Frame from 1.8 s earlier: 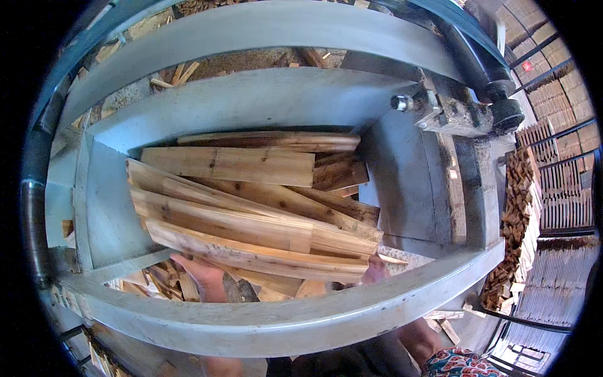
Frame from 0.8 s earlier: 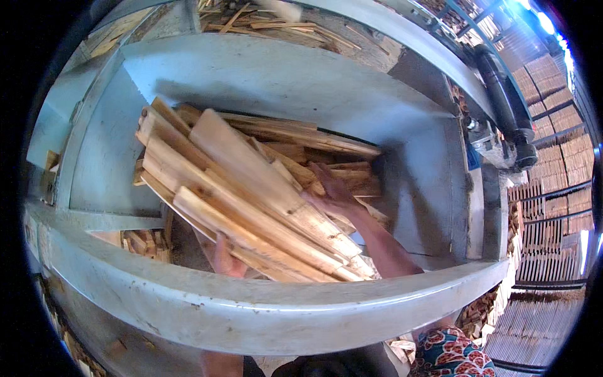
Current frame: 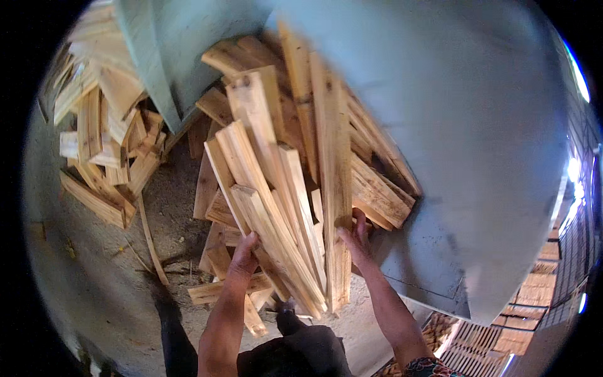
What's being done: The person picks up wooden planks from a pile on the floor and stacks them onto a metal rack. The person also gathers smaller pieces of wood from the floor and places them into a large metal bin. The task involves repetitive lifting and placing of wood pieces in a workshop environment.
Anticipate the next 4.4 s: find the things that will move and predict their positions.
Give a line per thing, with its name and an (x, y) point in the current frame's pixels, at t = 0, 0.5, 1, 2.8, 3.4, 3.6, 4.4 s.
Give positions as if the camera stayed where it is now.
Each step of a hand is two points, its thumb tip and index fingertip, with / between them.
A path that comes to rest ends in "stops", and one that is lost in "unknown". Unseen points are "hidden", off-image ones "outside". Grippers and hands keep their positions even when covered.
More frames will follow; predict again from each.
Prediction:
large bundle of wooden planks: (269, 217) (262, 242) (247, 254) (230, 298) (244, 313) (243, 316) (205, 325)
wide knotted wooden plank: (333, 179) (354, 189) (323, 267) (253, 320) (244, 300) (243, 303) (251, 285)
left hand: (254, 233)/(258, 223) (238, 251)/(247, 246) (227, 256)/(241, 252) (221, 323)/(229, 314) (221, 332)/(231, 321) (220, 331)/(230, 321) (212, 358)/(223, 347)
right hand: (341, 229)/(349, 212) (346, 252)/(358, 228) (347, 312)/(351, 299) (258, 282)/(258, 269) (254, 280)/(260, 280) (257, 285)/(262, 286) unknown

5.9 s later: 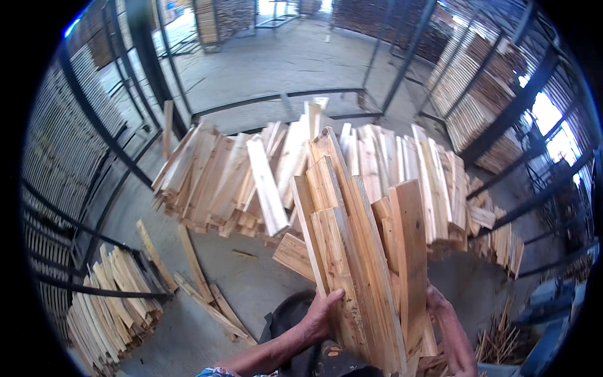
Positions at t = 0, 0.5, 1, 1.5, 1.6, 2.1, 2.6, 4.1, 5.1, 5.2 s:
large bundle of wooden planks: (358, 264) (282, 231) (256, 180) (219, 169) (222, 177) (232, 167) stops
wide knotted wooden plank: (411, 264) (311, 207) (264, 151) (218, 165) (211, 174) (207, 154) stops
left hand: (341, 293)/(341, 283) (258, 244)/(271, 246) (227, 185)/(242, 194) (208, 155)/(207, 159) (206, 167)/(199, 163) (180, 211)/(182, 211) (183, 202)/(184, 203) (218, 212)/(222, 211) (272, 217)/(272, 214) (260, 226)/(262, 225)
right hand: (419, 273)/(405, 280) (333, 214)/(324, 230) (276, 161)/(285, 185) (224, 173)/(242, 173) (221, 182)/(241, 180) (230, 194)/(234, 200) (242, 246)/(242, 252) (250, 235)/(264, 231) (333, 198)/(350, 186) (312, 177)/(324, 166)

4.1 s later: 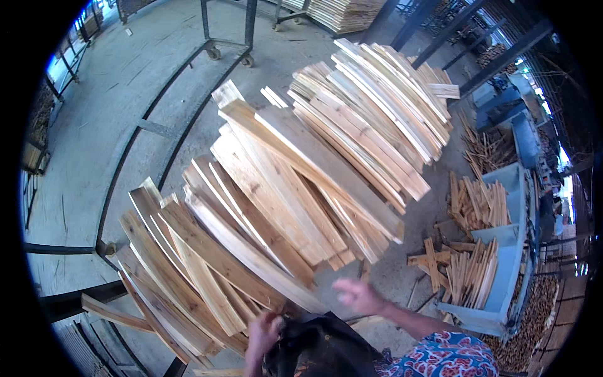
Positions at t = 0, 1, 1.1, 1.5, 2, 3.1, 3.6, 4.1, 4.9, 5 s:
wide knotted wooden plank: (177, 275) (177, 275) (177, 275) (177, 275) (177, 275) (191, 295) (185, 307) (156, 336) (104, 347) (108, 343)
left hand: (281, 318)/(275, 310) (312, 258)/(302, 254) (318, 277)/(311, 272) (303, 345)/(314, 333) (246, 343)/(249, 335) (255, 360)/(255, 343) (264, 374)/(262, 362) outside/(279, 370) (172, 361)/(166, 357) (174, 360)/(169, 356)
right hand: (341, 299)/(339, 281) (346, 187)/(349, 161) (316, 191)/(313, 169) (173, 207)/(172, 196) (137, 182)/(142, 167) (120, 202)/(131, 199) (125, 219)/(131, 213) (75, 266)/(77, 265) unknown

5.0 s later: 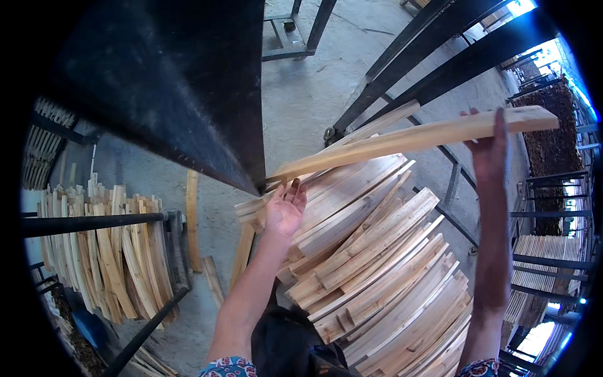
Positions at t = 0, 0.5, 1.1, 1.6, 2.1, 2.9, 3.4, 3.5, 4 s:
wide knotted wooden plank: (405, 141) (362, 135) (363, 124) (363, 124) (363, 124) hidden hidden hidden hidden
pale wooden plank: (403, 309) (403, 309) (403, 309) (403, 309) (399, 318) (412, 339) hidden hidden hidden
left hand: (283, 187)/(290, 182) (268, 248)/(276, 246) (279, 266)/(285, 266) (278, 319)/(276, 317) (309, 291)/(308, 284) (394, 347)/(412, 331) (417, 374)/(424, 371) (419, 370)/(425, 367) (396, 375)/(405, 371)
right hand: (497, 112)/(485, 110) (380, 102)/(397, 110) (347, 213)/(349, 208) (288, 364)/(280, 358) (329, 339)/(320, 328) outside/(371, 370) (377, 374)/(373, 365) (350, 375)/(346, 369) outside

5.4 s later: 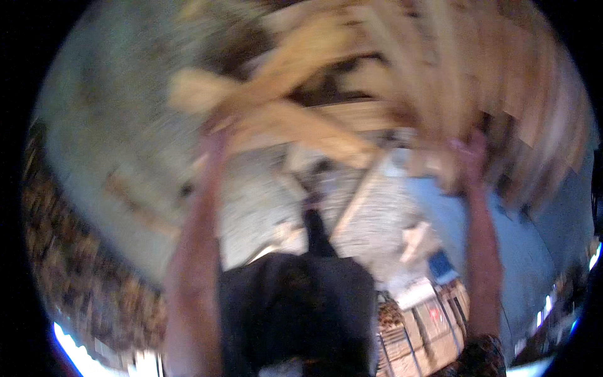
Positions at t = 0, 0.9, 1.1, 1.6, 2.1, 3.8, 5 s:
small bundle of wooden planks: hidden (327, 93) (332, 92) (331, 95) (326, 148) (250, 234) hidden
left hand: (244, 132)/(241, 117) (242, 109)/(238, 104) (247, 109)/(245, 108) (271, 134)/(271, 117) (276, 209)/(274, 175) (232, 302)/(223, 267) unknown
right hand: (452, 139)/(465, 128) (320, 144)/(334, 123) (327, 146)/(348, 119) (321, 154)/(325, 144) (295, 232)/(292, 215) (257, 307)/(254, 270) unknown

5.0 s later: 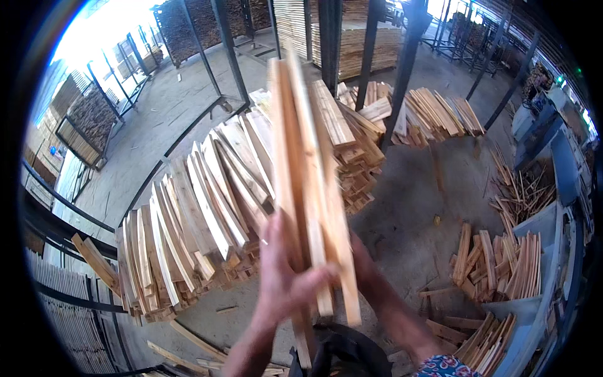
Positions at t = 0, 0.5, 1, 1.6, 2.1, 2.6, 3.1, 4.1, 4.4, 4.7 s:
small bundle of wooden planks: (306, 188) (198, 213) (198, 213) (198, 213) (198, 213) (198, 213) (198, 213) hidden hidden hidden
long light wooden plank: hidden hidden (206, 196) (268, 213) (417, 159) (358, 156) (269, 144) (275, 156) (278, 140) hidden
tan wooden plank: hidden hidden hidden hidden (207, 204) (207, 204) (203, 194) (235, 187) (246, 163) (284, 150)
left hand: (328, 265)/(285, 214) (258, 253)/(232, 230) (233, 245)/(224, 248) (324, 296)/(318, 289) (444, 264)/(441, 261) (225, 267)/(227, 271) (235, 262)/(237, 267) (279, 259)/(280, 251) (300, 255)/(299, 248) (316, 230)/(316, 226)
right hand: (338, 236)/(322, 218) (364, 315)/(362, 318) (422, 285)/(420, 286) (397, 264)/(390, 263) (459, 188)/(420, 203) (388, 195)/(377, 193) (297, 201)/(298, 186) (301, 212)/(299, 189) (304, 187)/(303, 174) (320, 227)/(314, 199)

